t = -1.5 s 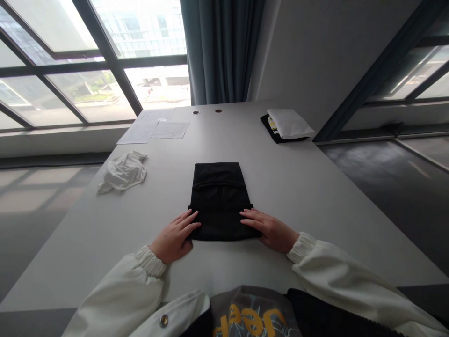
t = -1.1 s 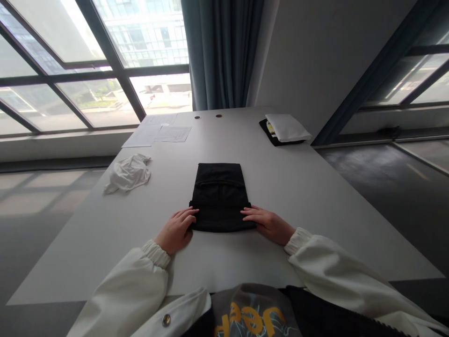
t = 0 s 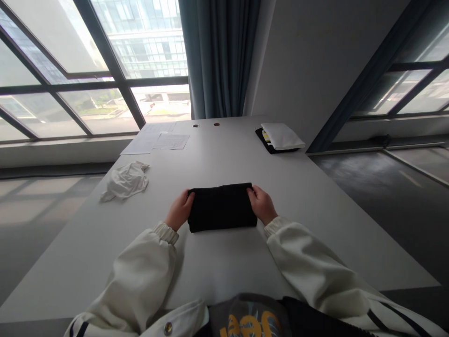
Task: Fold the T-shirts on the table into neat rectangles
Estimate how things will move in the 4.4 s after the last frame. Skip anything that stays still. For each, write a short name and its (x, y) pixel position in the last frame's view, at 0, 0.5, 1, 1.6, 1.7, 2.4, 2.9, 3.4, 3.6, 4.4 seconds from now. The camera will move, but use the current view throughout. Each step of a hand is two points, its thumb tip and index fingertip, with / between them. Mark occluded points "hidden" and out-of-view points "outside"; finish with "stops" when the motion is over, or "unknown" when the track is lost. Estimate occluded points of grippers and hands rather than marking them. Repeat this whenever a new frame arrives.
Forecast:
black T-shirt: (222, 207) (221, 210) (219, 211) (222, 220) (221, 220) (217, 230) (216, 230) (216, 213) (223, 210) (223, 195)
left hand: (193, 193)/(194, 196) (197, 195)/(193, 189) (213, 200)/(210, 191) (207, 204)/(207, 199) (206, 204)/(206, 199) (207, 209)/(206, 203) (210, 206)/(208, 206) (203, 200)/(202, 200) (204, 202)/(203, 207) (214, 217)/(217, 214)
right hand: (247, 188)/(248, 196) (241, 193)/(242, 187) (221, 202)/(221, 190) (227, 204)/(226, 195) (227, 204)/(227, 196) (223, 213)/(217, 200) (222, 207)/(219, 194) (220, 208)/(221, 193) (228, 199)/(229, 185) (232, 219)/(227, 214)

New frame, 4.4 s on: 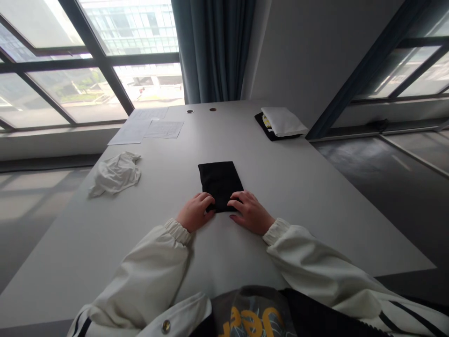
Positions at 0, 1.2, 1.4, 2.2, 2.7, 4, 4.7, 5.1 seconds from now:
black T-shirt: (221, 185) (217, 182) (218, 180) (221, 206) (221, 209) (215, 223) stops
left hand: (212, 210)/(216, 206) (203, 193)/(205, 190) (211, 194)/(209, 181) (210, 203)/(211, 188) (201, 192)/(203, 190) (219, 184)/(223, 186) (216, 184)/(218, 183) (213, 198)/(212, 197)
right hand: (232, 211)/(226, 205) (229, 199)/(221, 193) (224, 199)/(219, 186) (230, 191)/(227, 181) (235, 186)/(233, 185) (236, 197)/(236, 197) (242, 200)/(239, 203) (230, 199)/(226, 191)

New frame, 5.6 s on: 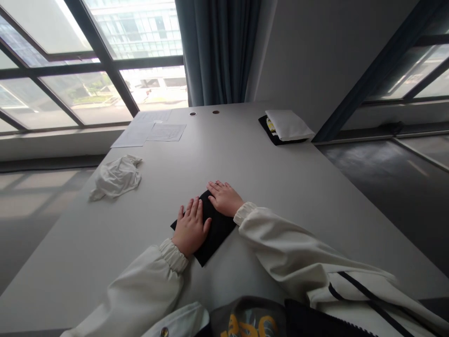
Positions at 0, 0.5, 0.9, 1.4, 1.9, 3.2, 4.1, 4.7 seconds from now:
black T-shirt: (209, 227) (215, 201) (213, 199) (215, 192) (217, 192) (215, 193) stops
left hand: (207, 218)/(203, 201) (201, 187)/(203, 179) (211, 206)/(204, 191) (200, 188)/(193, 176) (203, 188)/(201, 175) (198, 187)/(198, 179) (186, 185)/(181, 176) (208, 193)/(206, 180)
right hand: (209, 196)/(206, 186) (231, 183)/(230, 173) (215, 198)/(210, 186) (226, 184)/(230, 172) (230, 184)/(229, 170) (234, 185)/(230, 173) (231, 189)/(226, 179) (230, 191)/(226, 175)

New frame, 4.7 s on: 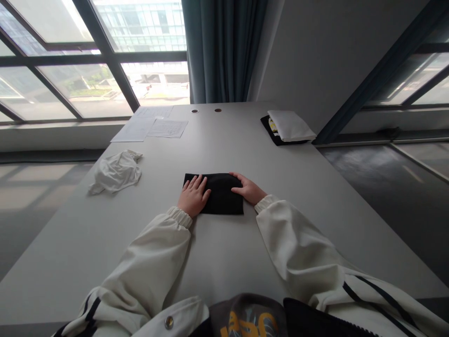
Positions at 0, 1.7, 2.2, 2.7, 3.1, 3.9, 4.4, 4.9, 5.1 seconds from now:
black T-shirt: (216, 194) (256, 107) (290, 121) (290, 121) (294, 122) stops
white T-shirt: (117, 172) (117, 172) (117, 172) (117, 172) (117, 172) (119, 168) (189, 162) (218, 173) (220, 172)
left hand: (209, 191)/(208, 178) (196, 186)/(191, 178) (196, 188)/(191, 179) (196, 188)/(192, 179) (178, 175)/(174, 168) (138, 173)/(127, 168) (197, 179)/(194, 171) (209, 187)/(206, 177) (207, 184)/(204, 179)
right hand: (231, 190)/(227, 173) (267, 108)/(267, 87) (294, 134)/(301, 124) (293, 143)/(297, 137) (262, 168)/(261, 161) (231, 195)/(226, 184) (212, 194)/(215, 177) (230, 189)/(230, 173) (231, 189)/(227, 177)

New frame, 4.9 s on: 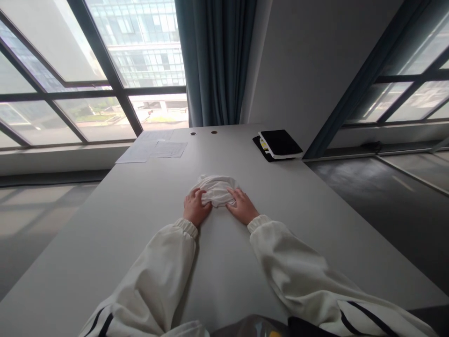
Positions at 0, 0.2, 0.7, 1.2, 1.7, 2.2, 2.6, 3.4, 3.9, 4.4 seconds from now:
white T-shirt: (216, 189) (218, 189) (220, 190) (221, 192) (220, 194) (225, 197) (222, 197) (221, 194) (226, 204) (231, 198)
left hand: (208, 203)/(205, 193) (206, 201)/(203, 195) (208, 197)/(211, 197) (207, 204)/(211, 197) (203, 197)/(203, 194) (219, 216)/(223, 202) (207, 196)/(207, 197) (208, 203)/(210, 198) (215, 208)/(213, 208) (214, 212)/(219, 199)
right hand: (228, 204)/(227, 189) (229, 204)/(225, 193) (225, 208)/(222, 190) (230, 201)/(227, 197) (235, 194)/(232, 195) (237, 194)/(235, 197) (232, 195)/(230, 197) (236, 192)/(235, 196) (246, 189)/(246, 190) (220, 212)/(216, 208)

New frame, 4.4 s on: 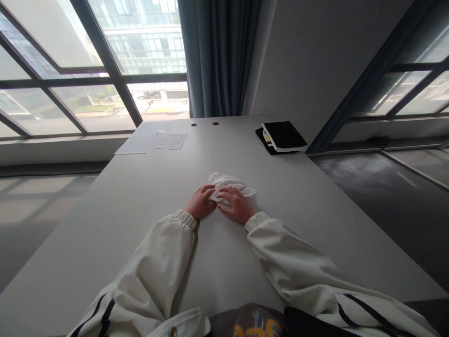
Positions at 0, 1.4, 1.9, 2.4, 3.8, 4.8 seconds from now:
white T-shirt: (232, 190) (230, 200) (229, 197) (226, 198) (220, 198) (218, 196)
left hand: (214, 204)/(219, 191) (205, 197)/(208, 194) (201, 186)/(198, 185) unknown
right hand: (220, 205)/(217, 200) (250, 179)/(249, 185) (256, 176)/(253, 183) (238, 185)/(238, 180) (262, 174)/(262, 175) (247, 184)/(246, 172)

